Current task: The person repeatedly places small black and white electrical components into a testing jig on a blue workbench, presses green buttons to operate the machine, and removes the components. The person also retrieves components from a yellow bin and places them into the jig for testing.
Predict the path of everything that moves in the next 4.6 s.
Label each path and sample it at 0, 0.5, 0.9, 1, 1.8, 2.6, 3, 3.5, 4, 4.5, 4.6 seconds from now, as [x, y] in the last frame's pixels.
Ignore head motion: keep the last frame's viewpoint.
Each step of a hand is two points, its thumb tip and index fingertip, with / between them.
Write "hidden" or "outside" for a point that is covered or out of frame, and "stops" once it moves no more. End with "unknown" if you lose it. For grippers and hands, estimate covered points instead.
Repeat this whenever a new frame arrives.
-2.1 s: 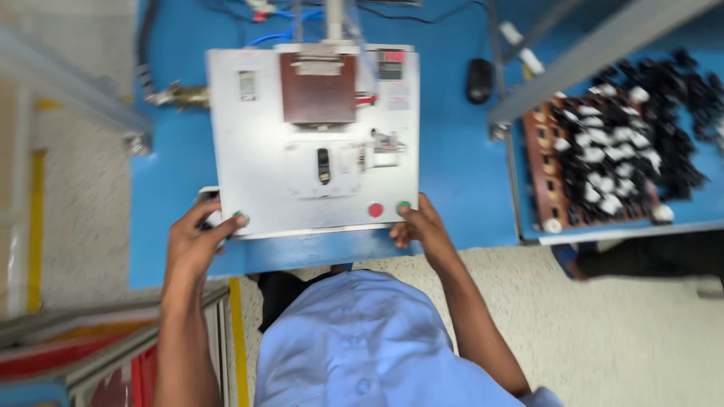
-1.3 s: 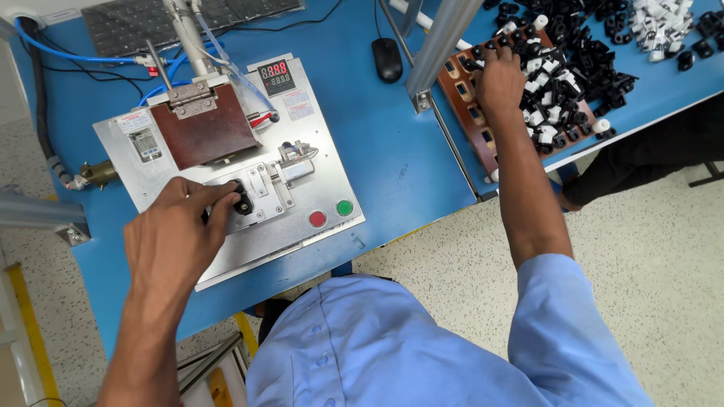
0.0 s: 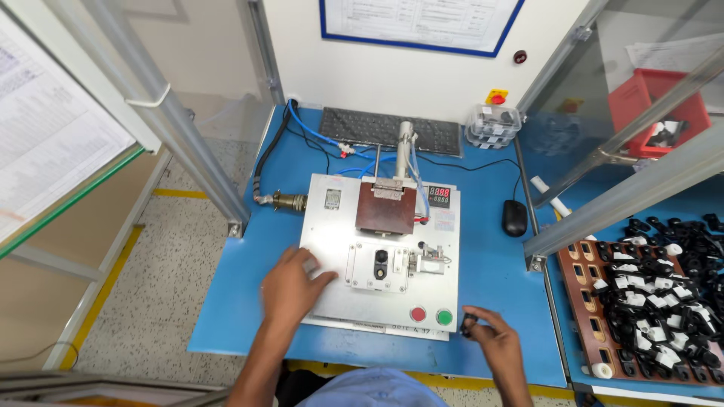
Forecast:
black and white switch component: hidden [274, 305] [276, 302] [278, 305] hidden [296, 316] [252, 316] hidden hidden hidden hidden
black and white switch component: [381, 265] [381, 265] [381, 265] [381, 265] [380, 258] [329, 296] [294, 282] outside hidden hidden hidden
black and white switch component: [468, 324] [457, 322] [462, 321] [463, 322] [416, 271] [367, 264] [364, 258] [382, 254] [388, 259] stops
left hand: [337, 274]/[317, 264] [301, 305]/[293, 293] [304, 305]/[295, 295] [306, 303]/[296, 295] [392, 261]/[372, 240] [337, 313]/[314, 302] [284, 306]/[257, 279] outside unknown
right hand: [468, 320]/[465, 309] [442, 319]/[445, 310] [443, 320]/[448, 311] [445, 317]/[450, 308] [425, 273]/[427, 253] [384, 257]/[397, 251] [386, 251]/[401, 246] [409, 246]/[426, 245] [457, 303]/[487, 281] [453, 302]/[452, 296] [453, 301]/[452, 295]

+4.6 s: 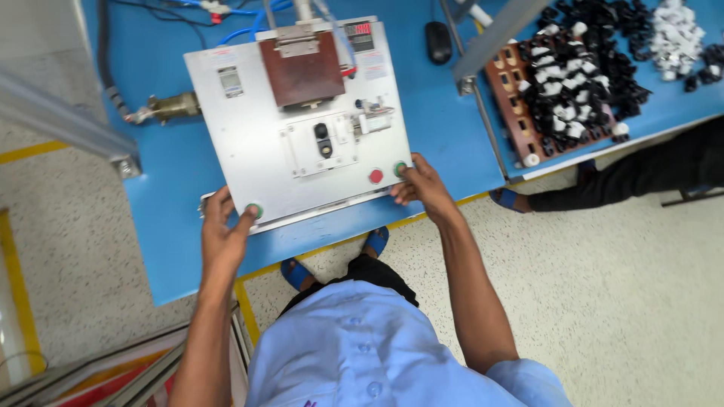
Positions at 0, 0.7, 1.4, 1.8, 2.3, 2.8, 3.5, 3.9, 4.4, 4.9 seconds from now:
black and white switch component: [324, 140] [324, 140] [324, 140] [324, 140] [324, 140] [324, 140] [324, 140] [254, 134] [280, 186] [220, 199]
black and white switch component: hidden hidden [559, 68] [452, 144] [419, 166] [419, 165] [432, 148] [330, 142] [326, 145] [315, 145]
left hand: [257, 206]/[233, 184] [300, 155]/[285, 145] [318, 138]/[293, 114] [324, 160]/[310, 144] [250, 218]/[227, 201] [251, 216]/[227, 195] [330, 159]/[310, 131] [265, 151]/[243, 130] [281, 204]/[266, 186] [234, 199]/[211, 183]
right hand: [402, 167]/[399, 162] [516, 93]/[515, 83] [547, 85]/[557, 70] [452, 142]/[447, 130] [403, 175]/[406, 160] [403, 175]/[409, 161] [435, 154]/[433, 130] [334, 143]/[325, 121] [328, 144]/[342, 131] [387, 154]/[380, 135]

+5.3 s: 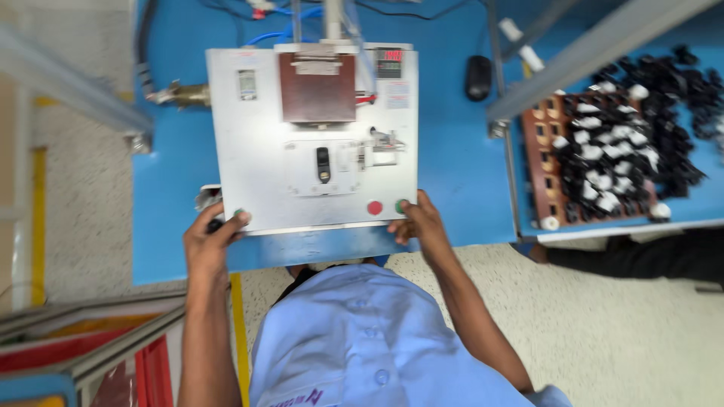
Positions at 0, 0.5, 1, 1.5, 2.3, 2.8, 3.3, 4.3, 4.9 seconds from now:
black and white switch component: [215, 224] [200, 224] hidden hidden hidden [222, 241] [224, 216] [165, 228] [235, 252]
black and white switch component: [324, 164] [324, 164] [324, 164] [324, 164] [324, 164] [324, 164] [324, 164] [183, 206] [252, 222]
black and white switch component: hidden hidden hidden [666, 105] [431, 203] [424, 215] [427, 209] [314, 181] [312, 176]
left hand: [249, 218]/[238, 205] [236, 221]/[220, 208] [310, 163]/[302, 152] [312, 162]/[301, 138] [247, 222]/[215, 220] [245, 234]/[239, 224] [252, 212]/[229, 195] [198, 223]/[168, 203] [271, 241]/[229, 217]
right hand: [405, 201]/[398, 197] [398, 202]/[392, 194] [621, 97]/[644, 95] [654, 104]/[666, 93] [423, 208]/[424, 198] [401, 220]/[409, 201] [424, 207]/[426, 194] [323, 175]/[337, 150] [319, 173]/[339, 164]

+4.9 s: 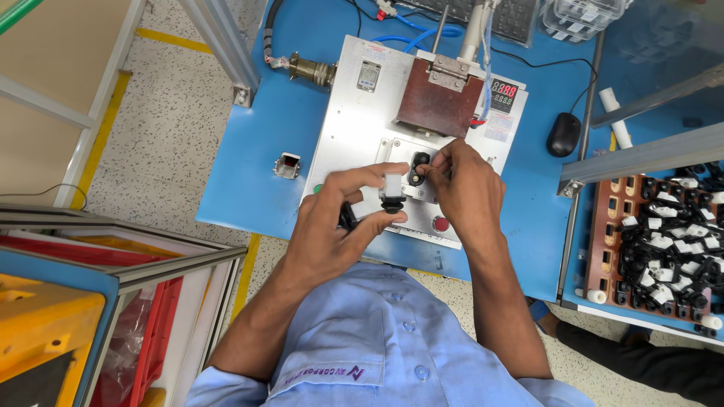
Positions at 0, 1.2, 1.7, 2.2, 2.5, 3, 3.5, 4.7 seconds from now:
black and white switch component: [347, 215] [297, 182] [178, 184] hidden hidden hidden hidden hidden
black and white switch component: [393, 193] [300, 182] [183, 182] hidden hidden hidden hidden hidden
left hand: [397, 216]/[378, 183] [319, 199]/[302, 182] [215, 187]/[200, 193] unknown
right hand: [422, 168]/[443, 166] [468, 231]/[462, 230] [464, 226]/[460, 227] [455, 231]/[459, 226] [451, 231]/[457, 214] [448, 234]/[455, 220] [452, 228]/[457, 220] [552, 226]/[548, 212]

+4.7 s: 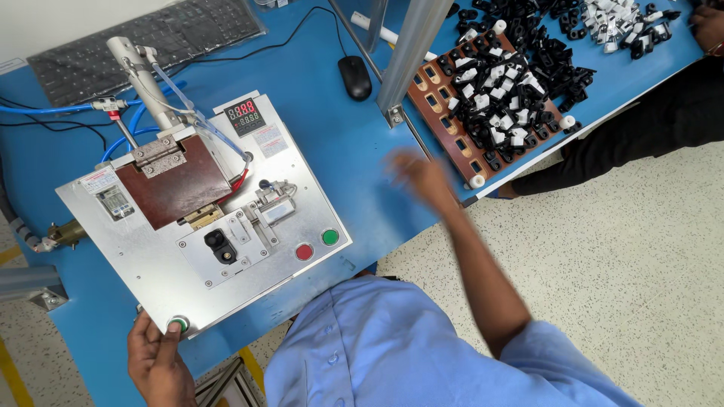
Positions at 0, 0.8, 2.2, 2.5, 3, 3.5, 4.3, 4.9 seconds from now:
black and white switch component: [221, 246] [221, 246] [213, 353] [167, 394] outside hidden hidden hidden
black and white switch component: hidden hidden [256, 245] [254, 249] [250, 232] [240, 247] [249, 238] [240, 239]
left hand: [175, 326]/[151, 309] [218, 262]/[198, 247] [221, 376]/[193, 358] [172, 405]/outside outside unknown
right hand: [404, 171]/[392, 164] [553, 70]/[558, 58] [272, 243]/[246, 229] [268, 246]/[243, 230] [257, 231]/[234, 211] [244, 242]/[234, 211] [252, 232]/[259, 222] [355, 221]/[355, 197]

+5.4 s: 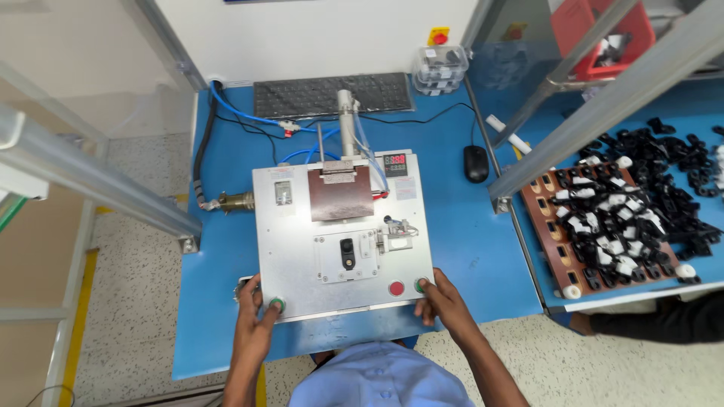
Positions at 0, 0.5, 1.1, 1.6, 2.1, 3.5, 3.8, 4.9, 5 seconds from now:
black and white switch component: [347, 253] [347, 253] [347, 253] [347, 253] [347, 253] [347, 253] [341, 256] [305, 307] [306, 309]
black and white switch component: hidden hidden hidden [486, 241] [457, 266] [474, 266] [402, 264] [348, 256] [348, 256]
left hand: [274, 306]/[255, 280] [308, 270]/[293, 249] [336, 244]/[321, 219] [337, 247]/[320, 227] [325, 265]/[322, 253] [347, 276]/[328, 247] [349, 259]/[336, 238] [310, 320]/[296, 305] [312, 324]/[290, 307]
right hand: [419, 277]/[412, 273] [437, 268]/[426, 261] [576, 206]/[569, 190] [492, 234]/[491, 219] [452, 254]/[450, 251] [471, 267]/[472, 248] [408, 265]/[405, 244] [353, 253]/[363, 246] [351, 253]/[363, 246]

